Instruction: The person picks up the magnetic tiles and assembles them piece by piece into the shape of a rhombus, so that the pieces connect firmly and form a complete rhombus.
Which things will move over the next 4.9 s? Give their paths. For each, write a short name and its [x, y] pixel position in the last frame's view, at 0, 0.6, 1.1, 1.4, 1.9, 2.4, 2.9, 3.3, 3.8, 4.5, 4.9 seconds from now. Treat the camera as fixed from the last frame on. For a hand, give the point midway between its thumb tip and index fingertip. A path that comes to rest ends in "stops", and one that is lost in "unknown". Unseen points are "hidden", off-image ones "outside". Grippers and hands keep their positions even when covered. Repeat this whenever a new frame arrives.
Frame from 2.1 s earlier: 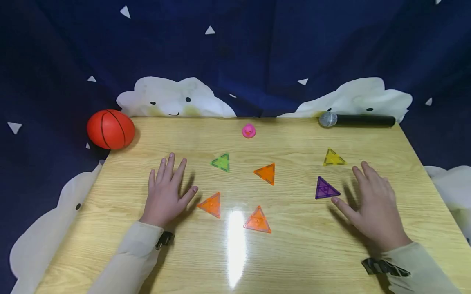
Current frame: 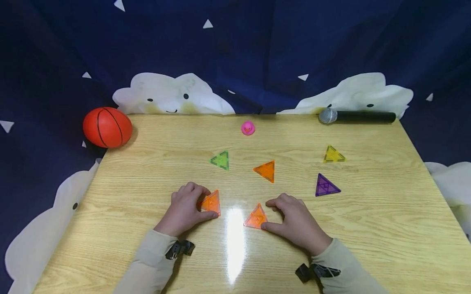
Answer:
orange triangular magnetic tile: [213, 203] [215, 203] [216, 202] [217, 201] [218, 200] [219, 201] [219, 201] [220, 201] [222, 202] [232, 205] [237, 206]
left hand: [216, 206] [219, 205] [218, 205] [220, 202] [220, 201] [221, 202] [222, 202] [222, 202] [223, 202] [234, 204] [238, 206]

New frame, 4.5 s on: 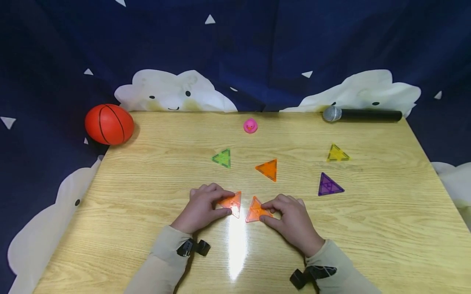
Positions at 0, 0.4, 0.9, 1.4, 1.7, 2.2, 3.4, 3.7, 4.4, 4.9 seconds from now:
orange triangular magnetic tile: [233, 203] [238, 205] [242, 205] [244, 205] [245, 204] [244, 204] stops
left hand: [235, 203] [240, 205] [243, 205] [244, 204] [244, 203] [245, 204] [242, 204] stops
right hand: [262, 213] [262, 213] [262, 213] [262, 213] [262, 214] [265, 203] [272, 168] [271, 166] [239, 162] [228, 157]

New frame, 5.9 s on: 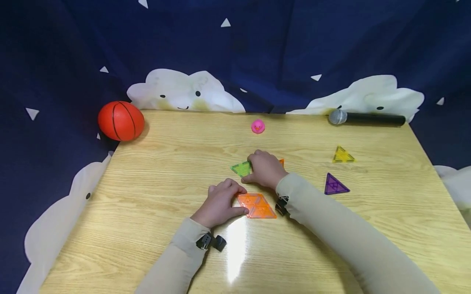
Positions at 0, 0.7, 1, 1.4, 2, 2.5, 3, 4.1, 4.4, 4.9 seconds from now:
orange triangular magnetic tile: [249, 202] [248, 202] [249, 202] [249, 203] [248, 201] [244, 197] [242, 193] [243, 196] stops
orange triangular magnetic tile: [262, 210] [262, 210] [262, 210] [262, 211] [262, 209] [258, 204] [257, 199] [258, 203] stops
green triangular magnetic tile: [243, 170] [254, 178] [261, 181] [272, 188] [281, 194] [281, 195] [281, 194] [280, 187] [275, 189] [271, 191]
left hand: [249, 202] [249, 202] [249, 203] [249, 203] [249, 202] [246, 198] [244, 190] [245, 194] stops
right hand: [248, 171] [259, 182] [265, 181] [276, 189] [285, 195] [285, 196] [284, 196] [283, 193] [279, 195] [275, 197]

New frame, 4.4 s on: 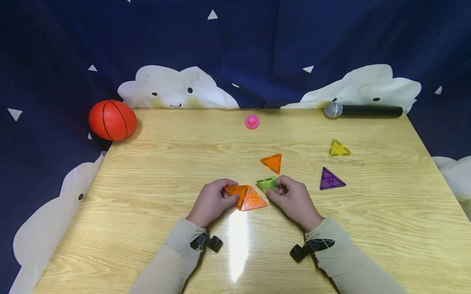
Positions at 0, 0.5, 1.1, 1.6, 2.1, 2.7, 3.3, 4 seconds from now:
orange triangular magnetic tile: [238, 194] [239, 193] [246, 190] [251, 193] [251, 195] [251, 198] [248, 196] [225, 176]
orange triangular magnetic tile: [253, 200] [253, 199] [255, 198] [257, 199] [257, 200] [259, 201] [256, 197] [233, 177]
green triangular magnetic tile: [268, 185] [264, 187] [262, 187] [262, 190] [261, 191] [258, 189] [254, 187] [231, 167]
left hand: [240, 191] [241, 191] [252, 189] [259, 190] [261, 193] [263, 196] [257, 193] [232, 171]
right hand: [272, 191] [268, 194] [267, 194] [265, 195] [264, 194] [262, 190] [269, 189] [293, 187]

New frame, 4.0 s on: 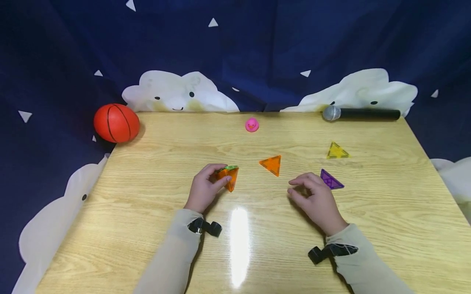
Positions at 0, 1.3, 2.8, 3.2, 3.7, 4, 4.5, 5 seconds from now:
orange triangular magnetic tile: [225, 177] [208, 159] stops
orange triangular magnetic tile: [233, 179] [212, 158] stops
green triangular magnetic tile: [231, 168] [209, 151] stops
orange triangular magnetic tile: [273, 164] [273, 164] [274, 166] [274, 171] [277, 181] [278, 186] [279, 192] [279, 191]
purple triangular magnetic tile: [329, 180] [326, 182] [330, 183] [329, 184] [330, 186] [329, 188] [327, 189] [321, 191]
left hand: [231, 172] [219, 149] [276, 166] [277, 172] [279, 182] [281, 188] [282, 193] [281, 193]
right hand: [291, 188] [327, 183] [330, 183] [330, 184] [330, 187] stops

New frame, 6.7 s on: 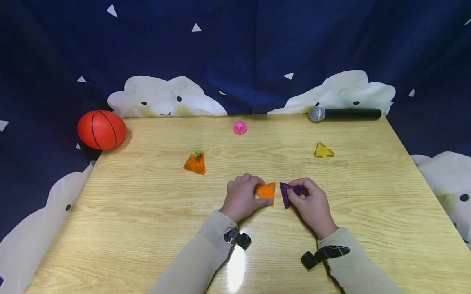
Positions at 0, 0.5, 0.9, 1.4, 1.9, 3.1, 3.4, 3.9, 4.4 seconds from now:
orange triangular magnetic tile: [268, 192] [271, 195] [271, 195] [270, 195] [282, 211] [276, 203] stops
purple triangular magnetic tile: [288, 193] [286, 195] [287, 195] [287, 194] [281, 193] [271, 189] stops
right hand: [290, 187] [287, 191] [288, 190] [287, 188] [286, 185] [310, 171] [318, 161] [327, 149] [323, 151]

